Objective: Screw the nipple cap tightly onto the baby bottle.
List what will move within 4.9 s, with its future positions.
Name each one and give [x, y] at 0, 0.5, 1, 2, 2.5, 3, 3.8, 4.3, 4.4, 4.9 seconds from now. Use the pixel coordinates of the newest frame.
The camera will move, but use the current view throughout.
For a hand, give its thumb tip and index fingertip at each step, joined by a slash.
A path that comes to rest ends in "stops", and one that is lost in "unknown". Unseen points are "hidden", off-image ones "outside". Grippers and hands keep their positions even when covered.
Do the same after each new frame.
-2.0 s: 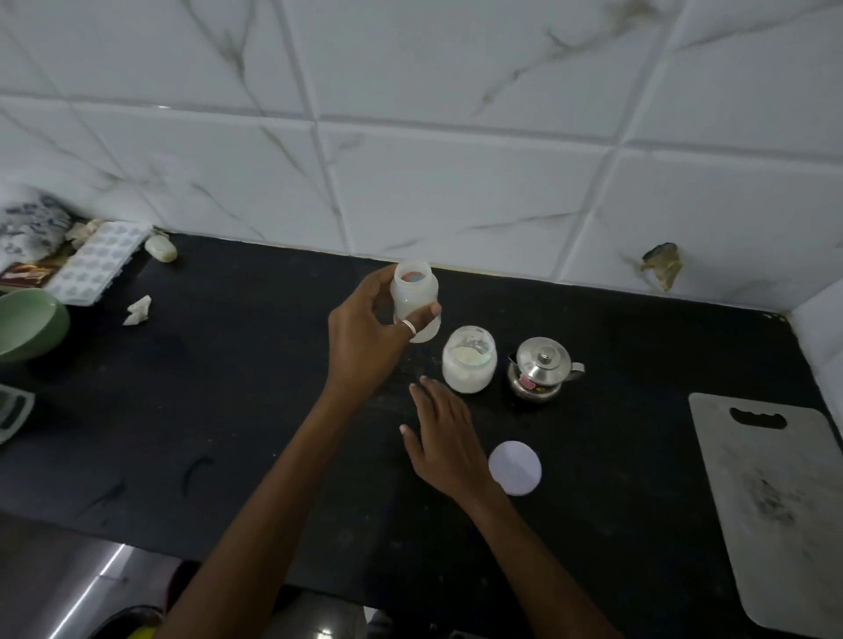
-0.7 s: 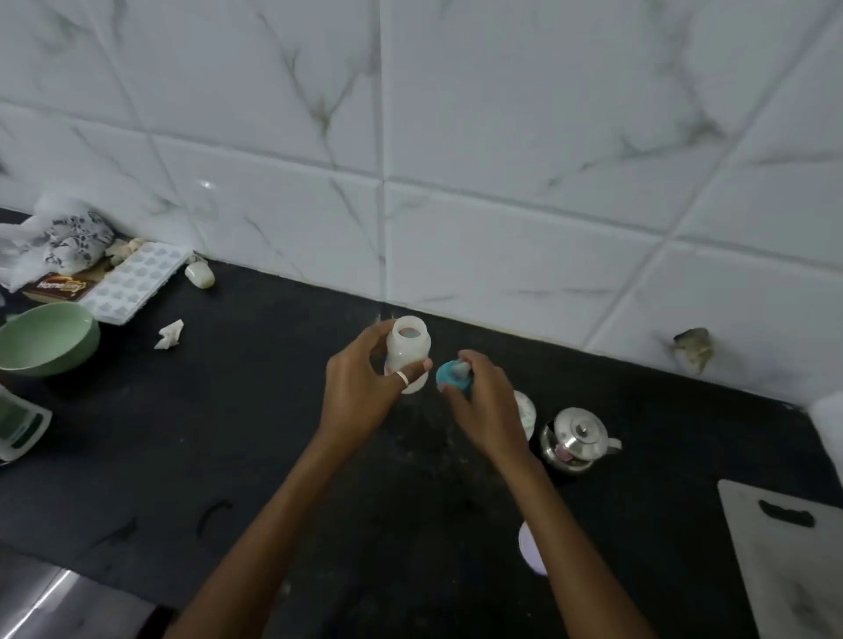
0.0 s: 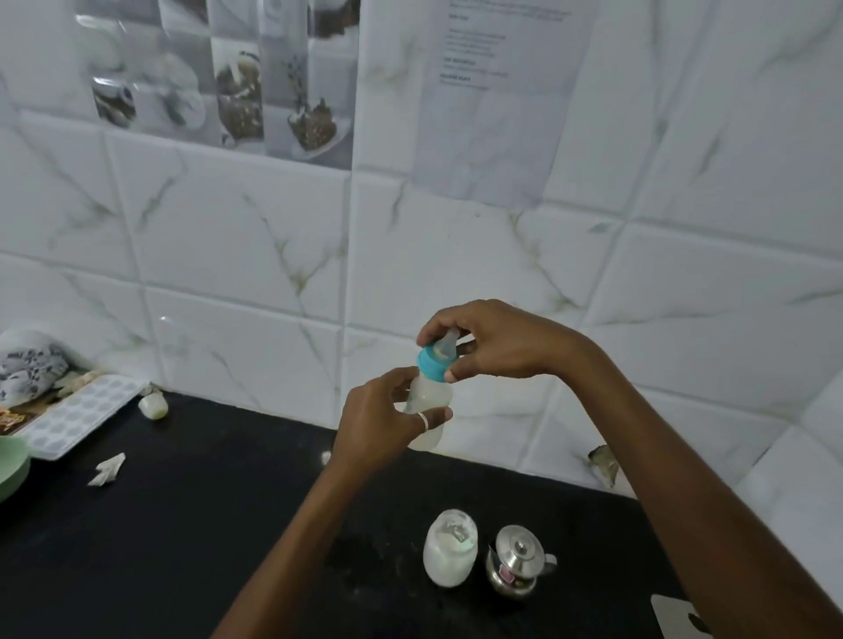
left hand: [447, 409]/[417, 370] [451, 399]/[422, 360] [456, 402]/[425, 366] [454, 399]/[429, 361] [454, 401]/[429, 361] [457, 406]/[434, 365] [460, 402]/[438, 364] [456, 404]/[436, 364] [465, 402]/[440, 364] [449, 407]/[436, 363]
right hand: [449, 374]/[422, 344] [446, 375]/[423, 348] [415, 361]/[456, 358] [426, 371]/[445, 347] [438, 374]/[443, 345] [449, 378]/[446, 347] [446, 376]/[446, 344] [433, 380]/[455, 347] [449, 375]/[453, 340] [430, 374]/[460, 353]

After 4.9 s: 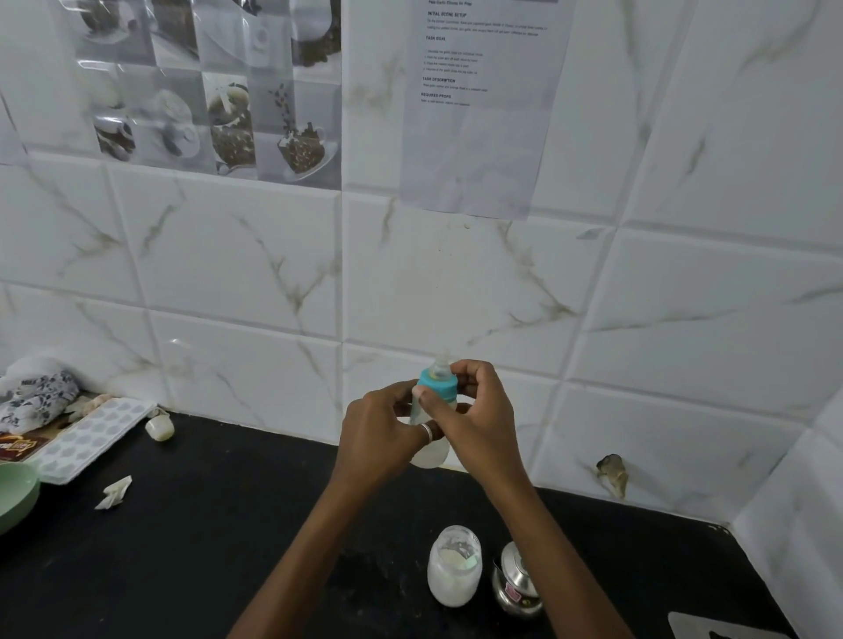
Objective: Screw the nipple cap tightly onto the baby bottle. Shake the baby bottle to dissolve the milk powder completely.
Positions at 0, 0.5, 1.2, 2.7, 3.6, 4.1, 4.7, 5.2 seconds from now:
clear plastic baby bottle: [432, 427] [432, 427] [437, 423] [431, 412] [425, 402] [492, 321] [516, 299] [456, 330]
blue nipple cap: [439, 382] [439, 383] [445, 379] [439, 367] [451, 366] [537, 295] [562, 286] [488, 290]
left hand: [439, 421]/[426, 377] [456, 415]/[435, 378] [461, 414]/[442, 373] [446, 397]/[428, 363] [451, 421]/[424, 356] [373, 345]/[366, 325] [374, 325]/[367, 308] [375, 313]/[370, 298]
right hand: [418, 388]/[447, 366] [435, 385]/[442, 357] [440, 385]/[447, 356] [424, 374]/[437, 345] [420, 382]/[440, 364] [495, 309]/[500, 294] [532, 284]/[520, 277] [460, 297]/[464, 294]

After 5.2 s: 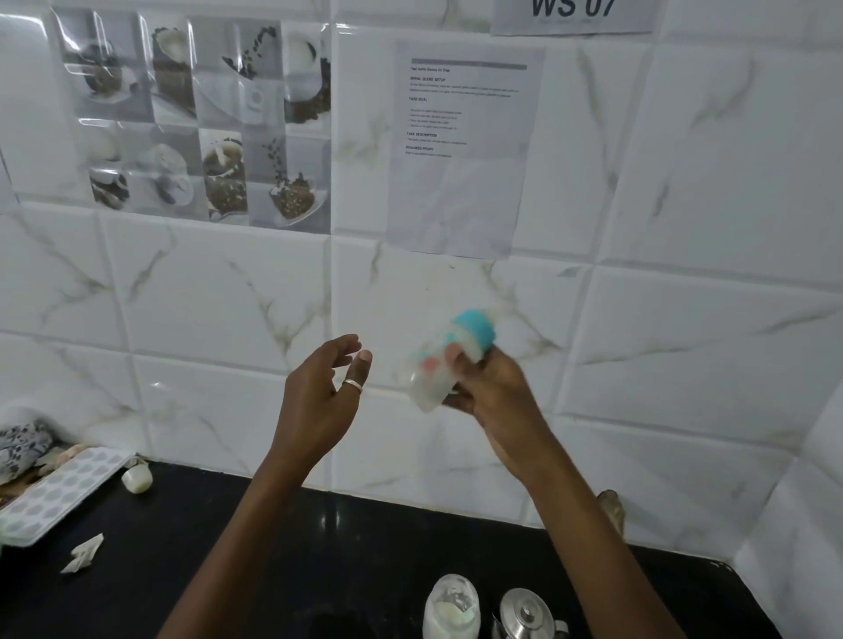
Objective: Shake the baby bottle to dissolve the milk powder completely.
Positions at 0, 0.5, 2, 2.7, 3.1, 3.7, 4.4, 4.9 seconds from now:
clear plastic baby bottle: [444, 369] [481, 337] [494, 329] [504, 321] [472, 351] [513, 323] [516, 325] [468, 362]
blue nipple cap: [474, 329] [520, 311] [542, 305] [553, 305] [513, 314] [562, 310] [565, 313] [504, 321]
left hand: [364, 354]/[359, 339] [362, 350]/[358, 338] [350, 349]/[350, 338] [348, 351]/[347, 338] [349, 355]/[348, 341] stops
right hand: [447, 337]/[451, 333] [504, 311]/[486, 309] [516, 310]/[498, 306] [526, 307]/[506, 302] [495, 329]/[482, 320] [537, 312]/[511, 305] [541, 315]/[515, 306] [493, 335]/[477, 328]

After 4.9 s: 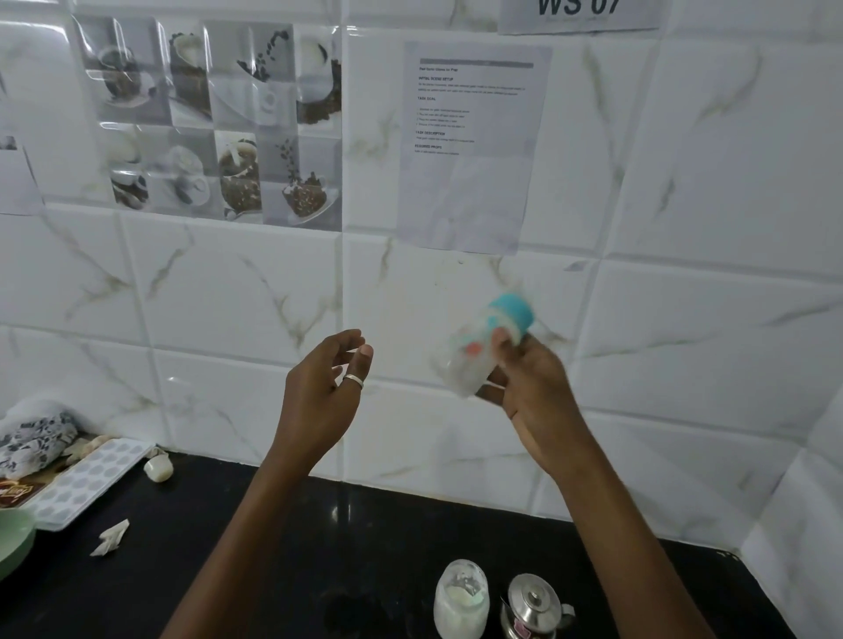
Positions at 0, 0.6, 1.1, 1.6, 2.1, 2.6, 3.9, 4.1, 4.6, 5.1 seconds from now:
clear plastic baby bottle: [477, 353] [531, 317] [475, 344] [480, 337] [517, 322] [458, 364] [527, 315] [494, 338] [552, 315] [471, 338]
blue nipple cap: [511, 314] [581, 307] [513, 308] [518, 301] [564, 311] [490, 320] [581, 299] [533, 303] [606, 306] [516, 297]
left hand: [365, 349]/[362, 334] [360, 349]/[357, 334] [362, 348]/[359, 332] [359, 350]/[356, 333] [364, 352]/[359, 336] [369, 352]/[363, 334] [363, 352]/[360, 335] [366, 351]/[362, 334] [366, 341]/[364, 325] [365, 327]/[363, 309]
right hand: [500, 327]/[486, 321] [557, 305]/[533, 297] [503, 318]/[487, 314] [511, 310]/[492, 306] [538, 310]/[518, 305] [481, 336]/[470, 327] [549, 303]/[529, 297] [523, 317]/[507, 308] [580, 306]/[556, 296] [499, 306]/[493, 306]

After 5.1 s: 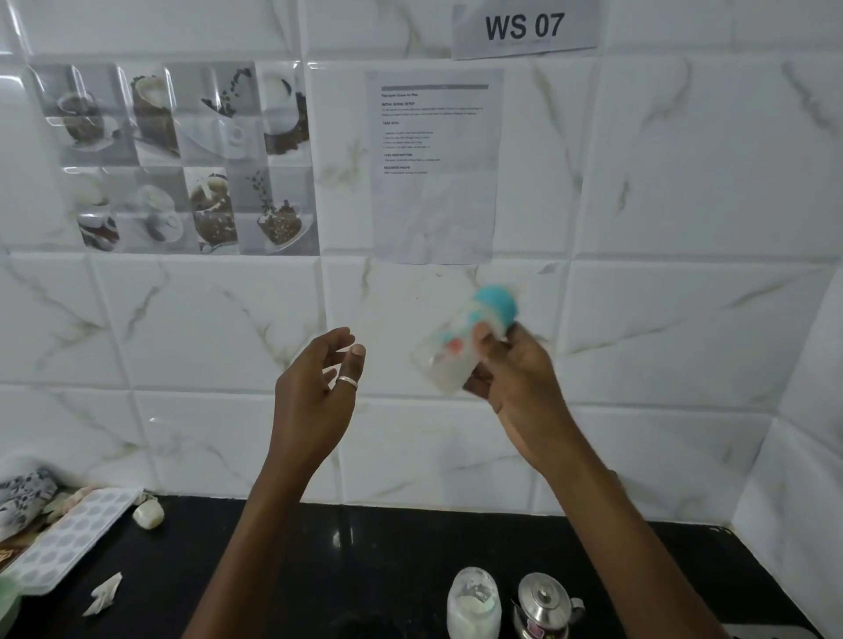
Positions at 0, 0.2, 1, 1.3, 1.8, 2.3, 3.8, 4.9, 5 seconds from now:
clear plastic baby bottle: [457, 348] [517, 314] [462, 369] [484, 356] [461, 373] [503, 331] [464, 365] [482, 352] [511, 329]
blue nipple cap: [495, 306] [562, 297] [491, 325] [523, 323] [489, 326] [549, 311] [494, 317] [512, 310] [554, 309]
left hand: [354, 348]/[350, 330] [353, 347]/[348, 330] [352, 353]/[347, 335] [355, 359]/[349, 342] [362, 363]/[357, 344] [353, 361]/[348, 343] [356, 365]/[352, 346] stops
right hand: [480, 315]/[475, 316] [537, 300]/[519, 297] [476, 340]/[471, 334] [505, 338]/[488, 331] [479, 343]/[471, 332] [523, 321]/[505, 311] [486, 338]/[476, 320] [505, 330]/[489, 321] [530, 318]/[512, 311]

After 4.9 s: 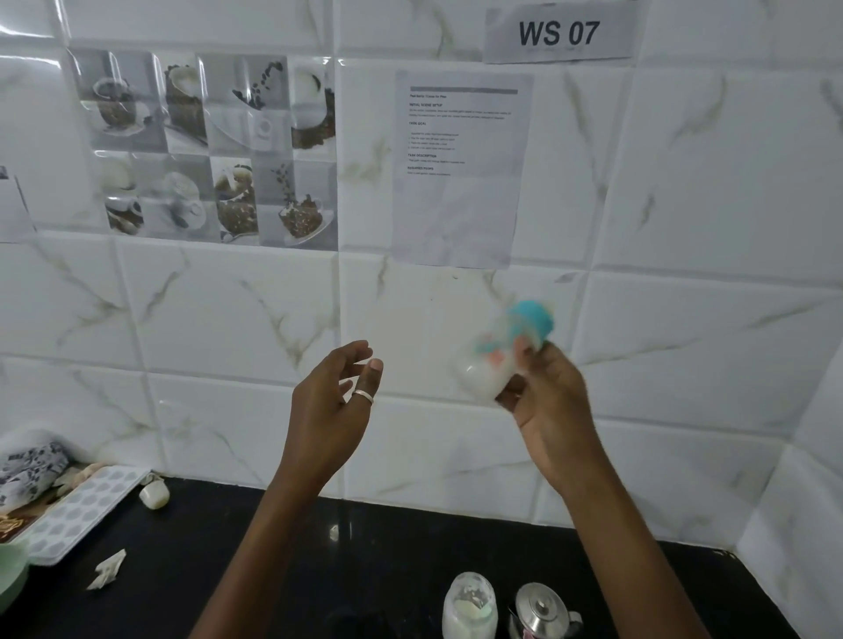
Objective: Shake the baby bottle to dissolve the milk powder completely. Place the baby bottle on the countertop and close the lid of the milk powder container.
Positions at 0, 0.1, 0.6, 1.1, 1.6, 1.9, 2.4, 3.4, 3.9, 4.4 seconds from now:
clear plastic baby bottle: [498, 358] [528, 337] [471, 370] [515, 334] [482, 356] [504, 344] [438, 401] [383, 540] [377, 605] [375, 609]
blue nipple cap: [531, 319] [574, 320] [495, 321] [556, 305] [517, 318] [544, 318] [458, 357] [385, 508] [382, 577] [378, 585]
left hand: [372, 361]/[369, 344] [373, 363]/[368, 347] [377, 361]/[371, 343] [361, 359]/[357, 341] [365, 361]/[362, 343] [362, 363]/[358, 346] [389, 382]/[385, 360] [383, 564]/[378, 503] [369, 630]/[375, 571] [363, 632]/[369, 577]
right hand: [524, 338]/[507, 328] [549, 327]/[530, 320] [487, 341]/[480, 332] [542, 317]/[522, 310] [510, 336]/[494, 327] [523, 333]/[511, 324] [444, 390]/[455, 359] [374, 548]/[389, 496] [372, 617]/[386, 564] [369, 622]/[385, 573]

